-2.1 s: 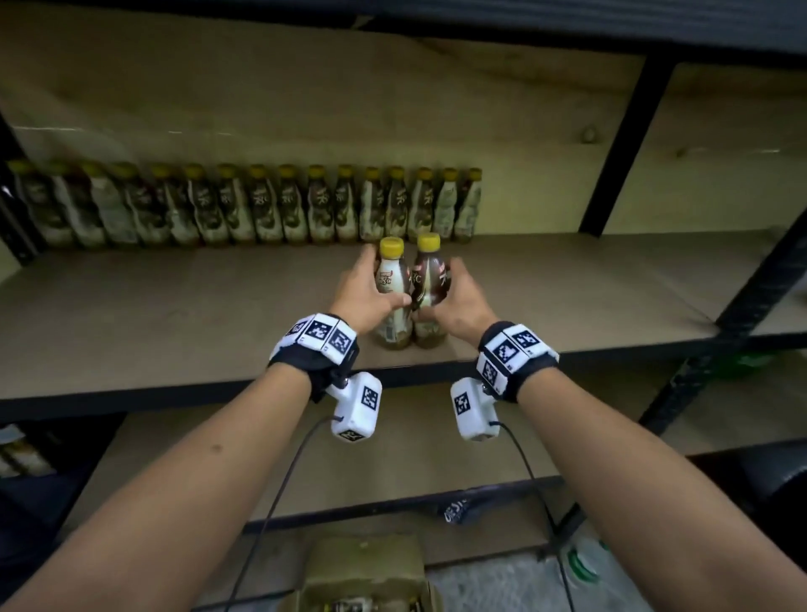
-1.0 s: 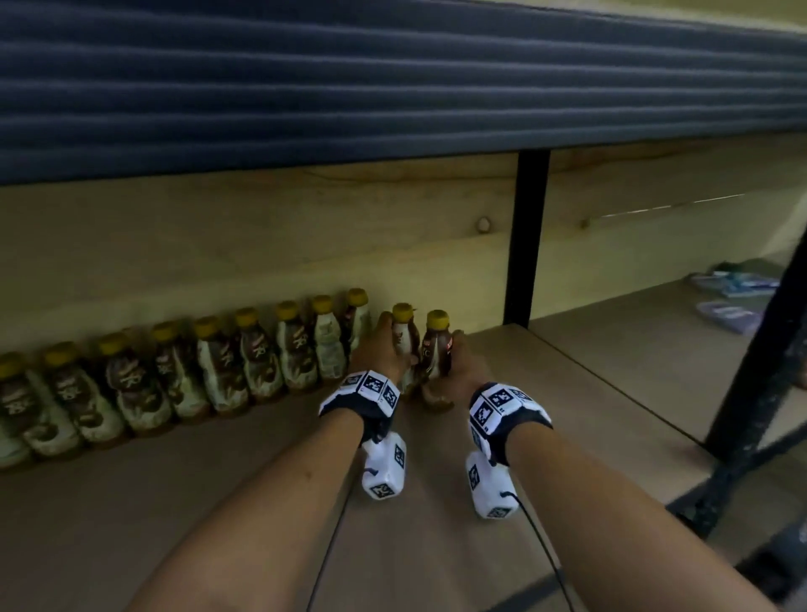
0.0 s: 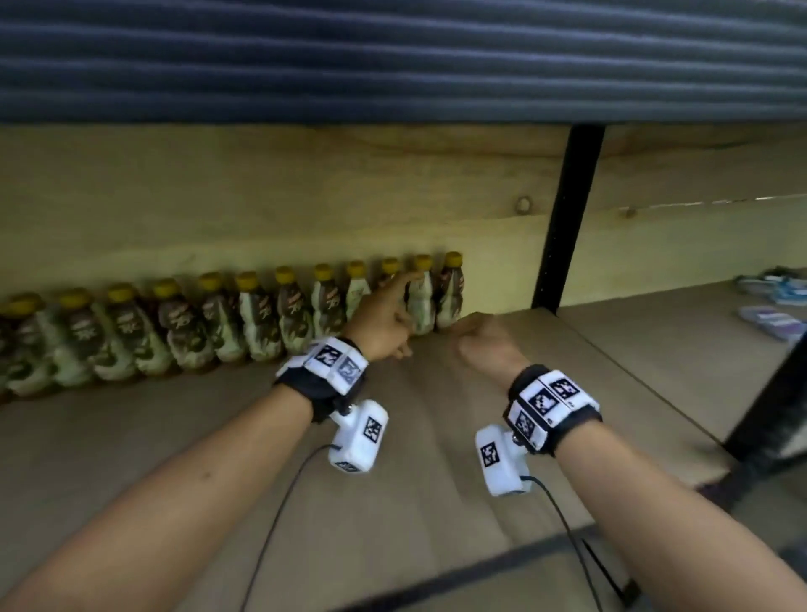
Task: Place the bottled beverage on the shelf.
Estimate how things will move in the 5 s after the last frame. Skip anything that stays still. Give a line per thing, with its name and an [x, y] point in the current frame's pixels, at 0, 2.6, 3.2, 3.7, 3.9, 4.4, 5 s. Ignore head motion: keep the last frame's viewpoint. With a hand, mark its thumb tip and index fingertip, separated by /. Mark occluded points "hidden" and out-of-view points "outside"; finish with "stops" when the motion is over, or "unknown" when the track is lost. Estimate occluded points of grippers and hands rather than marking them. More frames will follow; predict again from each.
yellow-capped drink bottle: hidden outside outside outside outside [228, 534] [322, 493]
yellow-capped drink bottle: hidden outside outside outside outside [307, 542] [380, 514]
left hand: [407, 325]/[422, 283] outside outside outside outside [264, 566]/[249, 525] [344, 551]/[333, 481]
right hand: [442, 340]/[446, 338] outside outside outside outside [262, 565]/[295, 512] [344, 532]/[366, 489]

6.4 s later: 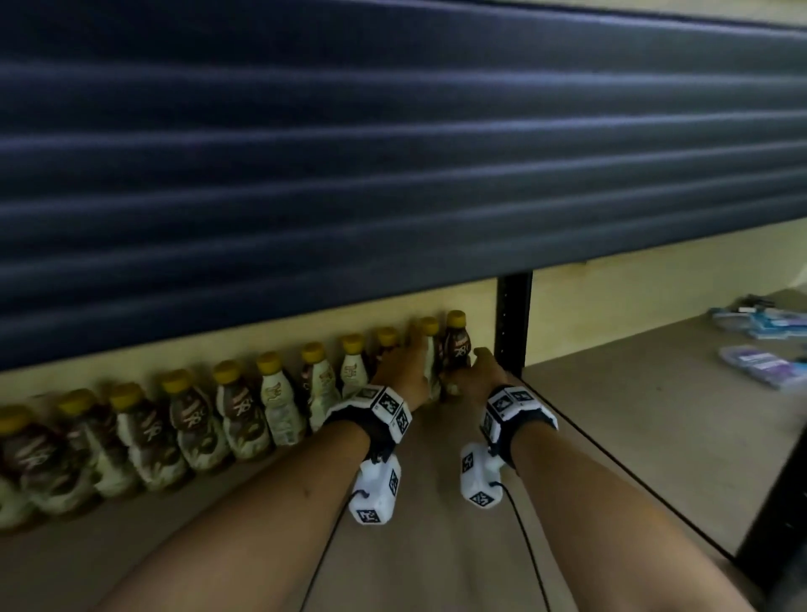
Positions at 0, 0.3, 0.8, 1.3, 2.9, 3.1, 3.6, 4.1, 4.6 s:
left hand: [429, 374]/[424, 333] [387, 433]/[397, 427] outside unknown
right hand: [444, 371]/[474, 358] [444, 437]/[445, 435] outside outside outside unknown

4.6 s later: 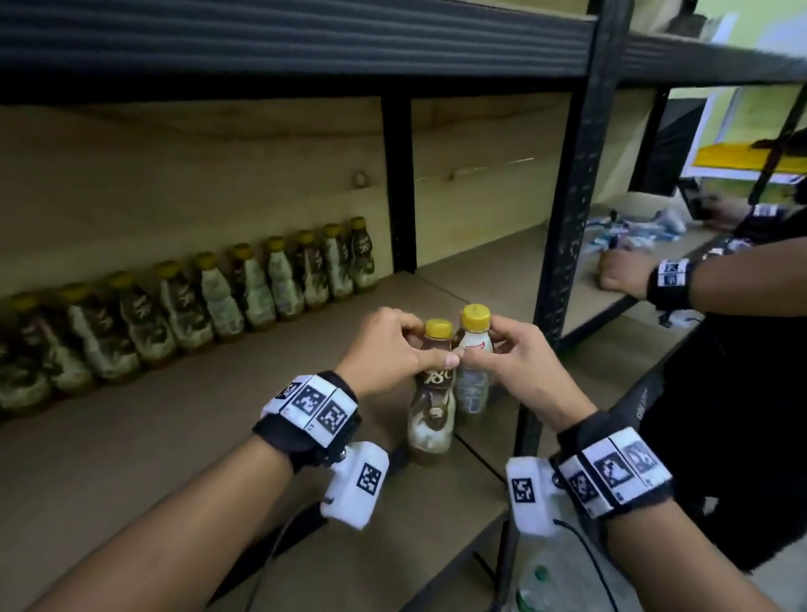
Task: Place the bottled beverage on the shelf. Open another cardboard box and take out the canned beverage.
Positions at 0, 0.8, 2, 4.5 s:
yellow-capped drink bottle: [432, 391] [398, 246] [371, 242] hidden
yellow-capped drink bottle: [473, 362] [420, 247] [390, 237] hidden
left hand: [458, 359]/[426, 355] [393, 231]/[382, 222] [323, 392]/[321, 380] outside
right hand: [458, 352]/[459, 343] [404, 239]/[413, 229] [357, 376]/[350, 376] outside

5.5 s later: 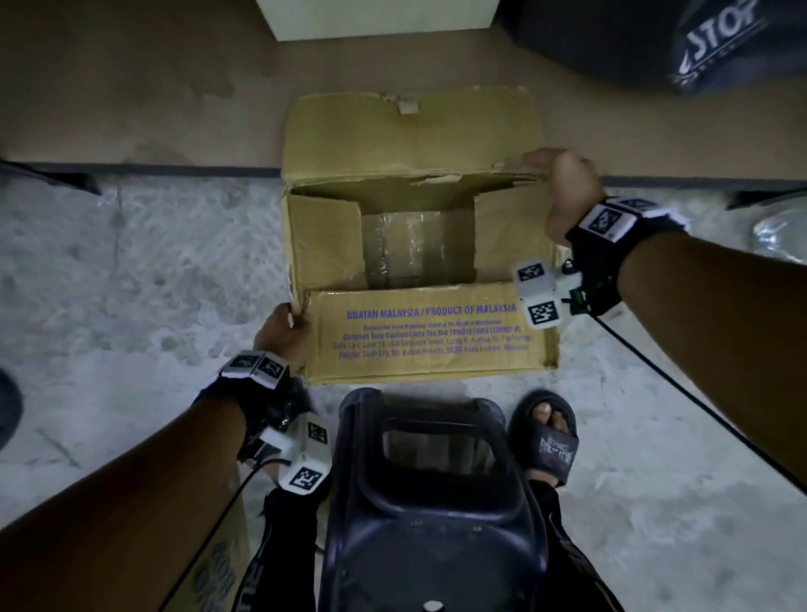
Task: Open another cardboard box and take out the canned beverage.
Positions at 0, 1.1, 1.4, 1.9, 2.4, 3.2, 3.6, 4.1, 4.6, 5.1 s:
worn cardboard bottle box: [422, 259] [267, 307] [96, 340] [25, 363] stops
cardboard box of cans: [208, 555] [208, 555] [208, 555] [208, 555] outside outside outside outside outside outside
left hand: [305, 314]/[304, 315] [166, 430]/[169, 425] [62, 503]/[96, 477] outside outside outside outside outside outside outside
right hand: [526, 159]/[523, 162] [406, 324]/[416, 290] [189, 259]/[151, 236] [36, 497]/[38, 498] outside outside outside outside [21, 604]/[28, 552] [73, 556]/[22, 493]

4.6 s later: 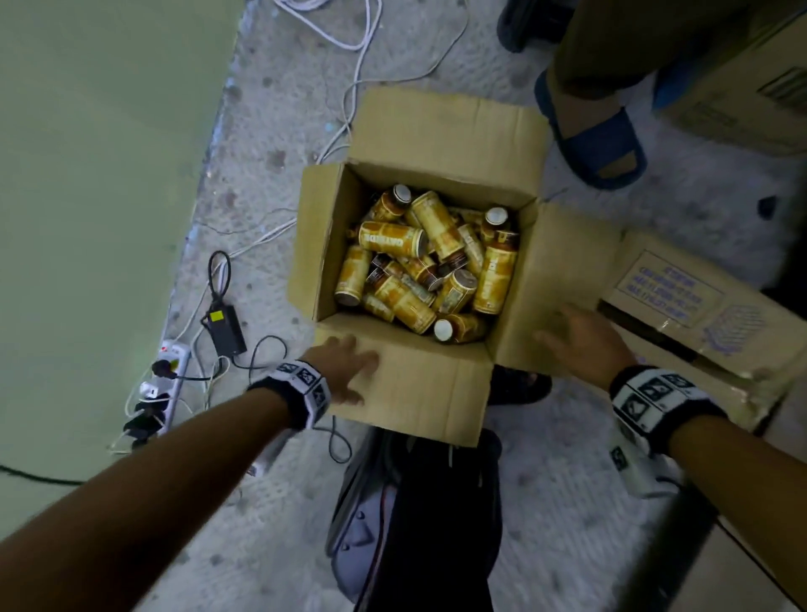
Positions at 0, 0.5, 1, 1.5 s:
cardboard box of cans: [426, 265] [432, 260] [448, 271] [625, 447]
left hand: [357, 404]/[368, 364] [359, 267]/[320, 246] [334, 267]/[333, 265] [495, 353]/[488, 361]
right hand: [535, 335]/[551, 316] [507, 290]/[572, 275] [554, 294]/[565, 295] outside/[725, 609]

